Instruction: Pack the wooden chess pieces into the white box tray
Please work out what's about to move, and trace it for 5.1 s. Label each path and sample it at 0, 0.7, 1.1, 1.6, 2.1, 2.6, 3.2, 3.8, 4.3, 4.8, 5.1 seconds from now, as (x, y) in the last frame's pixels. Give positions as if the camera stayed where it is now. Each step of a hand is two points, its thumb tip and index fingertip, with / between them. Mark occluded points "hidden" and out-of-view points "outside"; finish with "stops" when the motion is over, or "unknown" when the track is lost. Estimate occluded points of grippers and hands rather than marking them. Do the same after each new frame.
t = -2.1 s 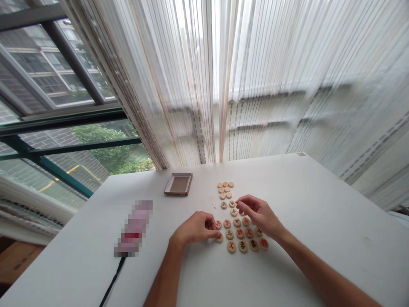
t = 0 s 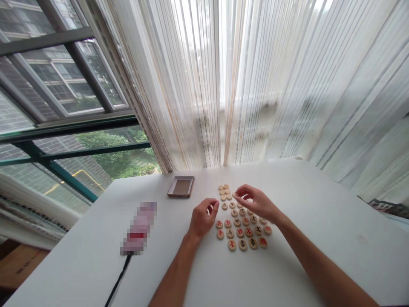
round wooden chess piece, red character: (235, 194) (229, 210) stops
left hand: (218, 204)/(219, 204) (231, 214)/(232, 208) (233, 217)/(233, 205) (231, 214)/(230, 205) (229, 212)/(230, 203) (233, 216)/(233, 207) (233, 217)/(233, 208) (231, 213)/(228, 207) (228, 209)/(227, 209) (231, 212)/(229, 204) (233, 213)/(231, 205)
right hand: (236, 198)/(236, 196) (232, 208)/(230, 210) (233, 205)/(230, 209) (232, 208)/(231, 205) (233, 210)/(230, 204) (232, 212)/(233, 208) (234, 208)/(234, 210) (233, 214)/(230, 209) (231, 216)/(228, 210) (232, 212)/(230, 204) (232, 210)/(230, 206)

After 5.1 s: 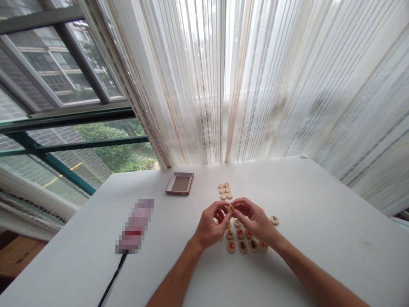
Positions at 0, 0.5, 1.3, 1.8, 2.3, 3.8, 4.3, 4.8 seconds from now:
round wooden chess piece, red character: (230, 208) (231, 210) (229, 210) (229, 211) (230, 209) (230, 210) (224, 207) (212, 202)
left hand: (233, 214)/(232, 205) (234, 217)/(234, 209) (230, 212)/(228, 209) (230, 211)/(229, 210) (226, 210)/(229, 207) (233, 216)/(230, 207) (224, 205)/(223, 204) (216, 201)/(214, 198)
right hand: (233, 211)/(231, 206) (233, 210)/(232, 209) (231, 218)/(227, 211) (230, 220)/(229, 214) (232, 216)/(230, 208) (234, 214)/(231, 209) (234, 215)/(230, 208) (242, 205)/(238, 200)

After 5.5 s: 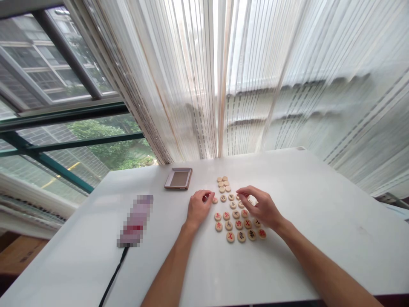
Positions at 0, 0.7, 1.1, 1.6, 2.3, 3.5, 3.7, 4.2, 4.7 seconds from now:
round wooden chess piece, red character: (215, 200) (214, 199) (214, 199) (220, 239) stops
round wooden chess piece, black character: (219, 179) (219, 179) (219, 179) (219, 179) (219, 179) (210, 184) (214, 188) (217, 194) (211, 189)
left hand: (213, 194)/(214, 195) (215, 201)/(216, 197) (215, 200)/(216, 196) (220, 244)/(221, 243) (219, 242)/(217, 237) (211, 190)/(214, 187) (213, 192)/(215, 188) (218, 200)/(218, 194) (212, 195)/(211, 189)
right hand: (241, 197)/(237, 194) (248, 190)/(244, 187) (250, 186)/(247, 184) (250, 185)/(246, 183) (250, 184)/(247, 183) (249, 189)/(245, 188) (246, 193)/(241, 190) (243, 199)/(237, 193) (266, 181)/(265, 176)

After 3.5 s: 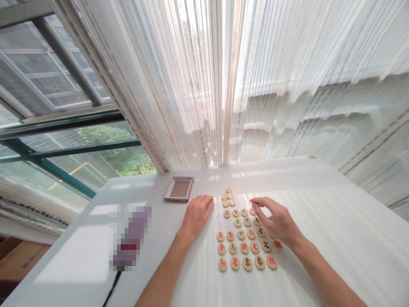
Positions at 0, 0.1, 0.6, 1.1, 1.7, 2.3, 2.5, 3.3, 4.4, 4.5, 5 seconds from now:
round wooden chess piece, black character: (212, 198) (216, 203) (219, 213) (213, 207) (206, 202) (208, 205) (206, 204) (207, 205) (229, 224) stops
left hand: (213, 204)/(216, 200) (215, 208)/(218, 203) (220, 220)/(220, 212) (214, 213)/(213, 206) (205, 203)/(203, 198) (210, 206)/(207, 201) (207, 204)/(204, 201) (208, 205)/(207, 203) (231, 232)/(227, 220) (234, 235)/(228, 223) (232, 232)/(229, 222)
right hand: (255, 207)/(250, 204) (252, 211)/(246, 208) (248, 220)/(242, 213) (276, 201)/(275, 194) (280, 201)/(281, 194) (298, 195)/(295, 189) (304, 194)/(299, 188) (288, 198)/(283, 194) (241, 230)/(233, 222) (240, 231)/(232, 222) (238, 229)/(229, 220)

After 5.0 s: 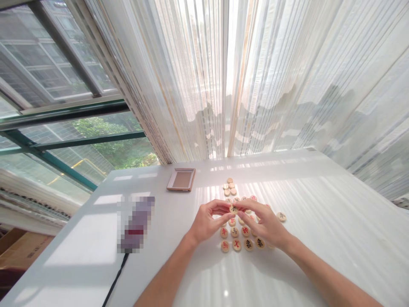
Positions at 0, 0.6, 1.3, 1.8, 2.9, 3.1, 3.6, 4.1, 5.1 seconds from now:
round wooden chess piece, black character: (234, 209) (232, 211) (231, 210) (220, 208) (218, 205) (218, 205) (220, 203) (223, 205) (227, 211)
left hand: (234, 217)/(232, 208) (235, 221)/(230, 209) (234, 219)/(231, 208) (222, 212)/(221, 205) (219, 206)/(220, 202) (220, 207)/(221, 202) (221, 208)/(222, 200) (225, 206)/(224, 203) (226, 210)/(227, 209)
right hand: (240, 214)/(232, 206) (240, 216)/(233, 207) (241, 215)/(232, 208) (249, 207)/(242, 201) (247, 209)/(241, 205) (248, 209)/(240, 205) (248, 208)/(241, 204) (248, 207)/(241, 204) (252, 202)/(246, 199)

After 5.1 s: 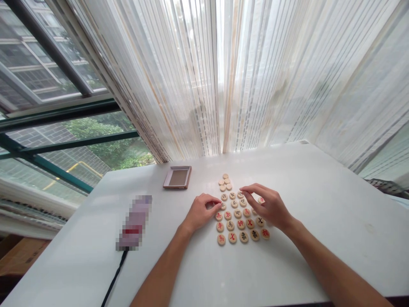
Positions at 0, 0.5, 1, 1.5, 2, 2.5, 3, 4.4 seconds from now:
round wooden chess piece: (225, 176) (225, 176) (225, 176) (237, 172) (237, 176) (223, 197) (226, 199) (225, 205)
left hand: (222, 205)/(223, 204) (225, 206)/(225, 205) (216, 195)/(218, 197) (215, 196)/(216, 198) (213, 195)/(215, 196) (222, 203)/(222, 196) (225, 202)/(226, 196) (230, 210)/(229, 201)
right hand: (246, 196)/(240, 193) (242, 197)/(237, 196) (237, 183)/(229, 179) (239, 175)/(234, 174) (241, 177)/(235, 176) (230, 201)/(225, 193) (228, 204)/(224, 196) (227, 204)/(227, 203)

